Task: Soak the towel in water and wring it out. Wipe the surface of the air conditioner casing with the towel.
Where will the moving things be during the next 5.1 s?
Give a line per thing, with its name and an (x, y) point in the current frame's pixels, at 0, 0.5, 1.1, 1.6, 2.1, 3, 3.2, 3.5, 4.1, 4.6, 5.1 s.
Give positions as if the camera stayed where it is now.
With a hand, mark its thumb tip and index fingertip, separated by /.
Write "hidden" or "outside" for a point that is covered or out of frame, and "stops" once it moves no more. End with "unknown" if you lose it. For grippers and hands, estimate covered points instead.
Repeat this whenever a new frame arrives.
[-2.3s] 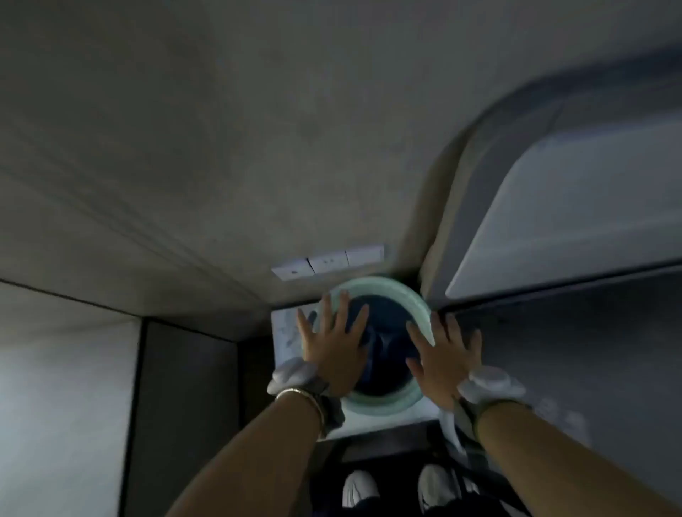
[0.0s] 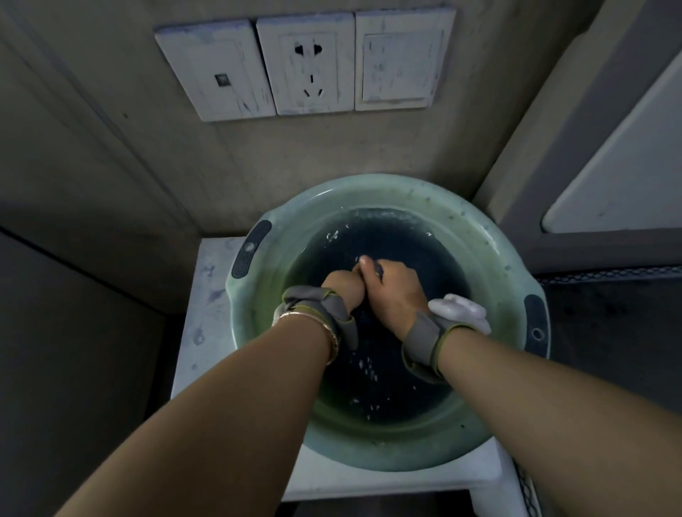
dark blue towel: (371, 272) (373, 285) (364, 302) (378, 273) (382, 273) (391, 278) (392, 282) (390, 299) hidden hidden hidden
left hand: (351, 281)/(344, 281) (352, 278)/(358, 297) (370, 261)/(382, 274) (375, 226)/(388, 265) (385, 244)/(393, 244) (376, 222)/(395, 249) (374, 224)/(392, 248) (383, 265)/(381, 296) unknown
right hand: (360, 251)/(358, 274) (366, 290)/(362, 304) (360, 234)/(360, 252) (374, 222)/(371, 227) (373, 204)/(386, 241) (392, 218)/(376, 240) (393, 222)/(376, 240) (394, 255)/(388, 279) unknown

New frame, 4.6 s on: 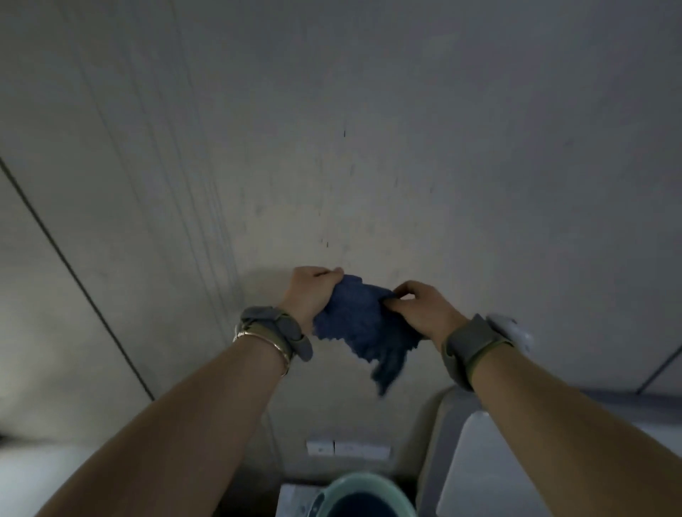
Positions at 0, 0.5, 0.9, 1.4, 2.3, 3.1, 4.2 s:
dark blue towel: (368, 323) (462, 148) outside outside hidden hidden hidden
left hand: (344, 268)/(348, 283) (406, 140)/(411, 143) outside outside unknown
right hand: (380, 298)/(387, 301) (522, 63)/(482, 78) outside unknown

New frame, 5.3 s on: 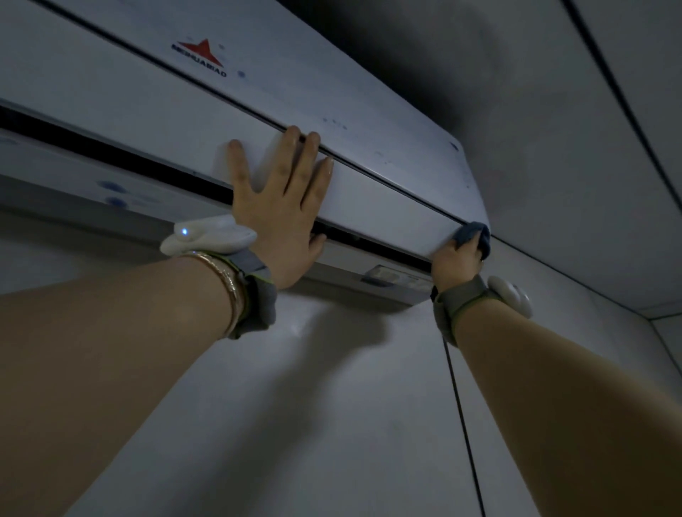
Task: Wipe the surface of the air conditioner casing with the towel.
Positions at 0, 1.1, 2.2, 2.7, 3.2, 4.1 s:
dark blue towel: (472, 240) (384, 268) hidden (278, 239) (42, 182) (3, 177)
left hand: (331, 227)/(326, 148) (208, 269)/(242, 199) outside (19, 306)/(36, 202) outside outside
right hand: (451, 241)/(477, 229) (357, 264)/(371, 261) unknown

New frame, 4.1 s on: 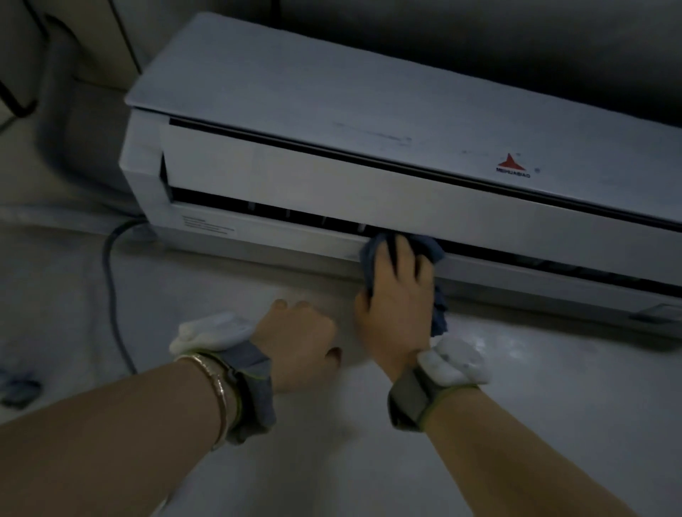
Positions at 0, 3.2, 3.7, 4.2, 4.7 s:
dark blue towel: (405, 272) (606, 315) outside (589, 171) (491, 144)
left hand: (345, 337)/(323, 331) (423, 362)/(432, 278) (496, 310)/(506, 252) (415, 236)/(401, 160) (339, 196)/(310, 128)
right hand: (368, 288)/(382, 240) (606, 302)/(611, 293) outside (522, 187)/(528, 197) (451, 147)/(449, 130)

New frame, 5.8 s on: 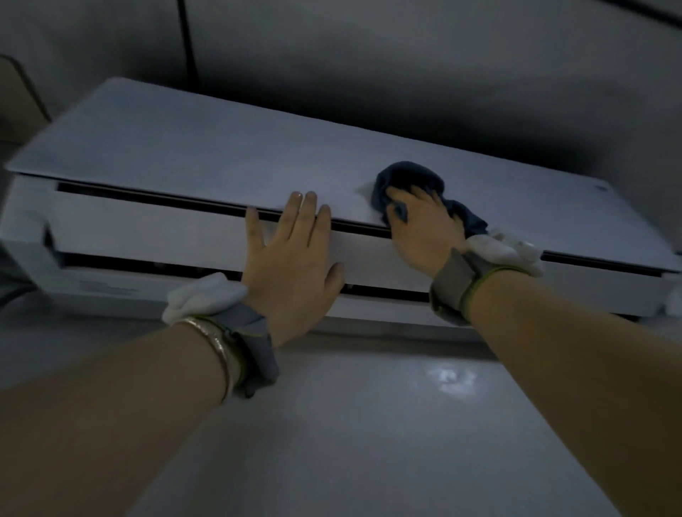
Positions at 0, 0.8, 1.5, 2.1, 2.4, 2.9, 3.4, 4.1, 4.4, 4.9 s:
dark blue towel: (419, 196) (544, 224) (576, 237) (424, 209) (270, 178) (161, 174) (423, 238) (458, 243) (589, 264) (583, 388)
left hand: (340, 256)/(322, 195) (508, 259)/(461, 205) (510, 263)/(467, 207) (262, 233)/(227, 198) (126, 233)/(91, 170) (73, 216)/(23, 156) (280, 262)/(249, 196) (356, 295)/(339, 221) (378, 292)/(352, 220) (439, 311)/(419, 231)
right hand: (390, 207)/(383, 186) (523, 234)/(505, 219) (543, 246)/(524, 231) (387, 220)/(377, 195) (221, 191)/(223, 172) (112, 197)/(102, 177) (382, 255)/(380, 231) (447, 272)/(427, 236) (591, 284)/(567, 275) (591, 334)/(573, 317)

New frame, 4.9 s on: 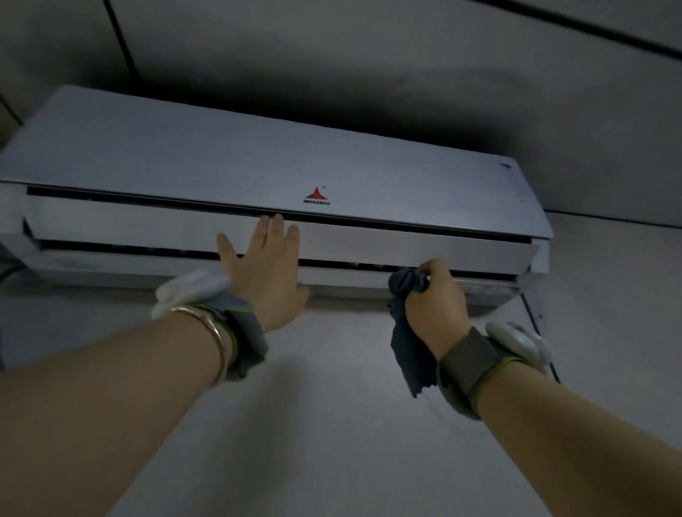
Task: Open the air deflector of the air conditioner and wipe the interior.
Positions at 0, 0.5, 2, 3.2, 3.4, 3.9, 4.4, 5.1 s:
dark blue towel: (410, 325) (380, 267) (540, 277) (506, 258) (479, 253) (451, 255) (466, 252) (491, 251)
white air conditioner deflector flap: (309, 242) (316, 240) (297, 248) (311, 253) (313, 253) (313, 256) (311, 256) (308, 253)
left hand: (306, 274)/(295, 216) (255, 259)/(244, 213) (375, 286)/(375, 269) (372, 282)/(381, 271) (376, 280)/(384, 276) (379, 284)/(385, 276) (377, 285)/(383, 275) (373, 292)/(383, 269)
right hand: (418, 288)/(413, 276) (383, 227)/(391, 235) (543, 282)/(538, 279) (511, 269)/(500, 250) (483, 262)/(469, 244) (458, 271)/(448, 240) (465, 258)/(460, 239) (491, 262)/(488, 245)

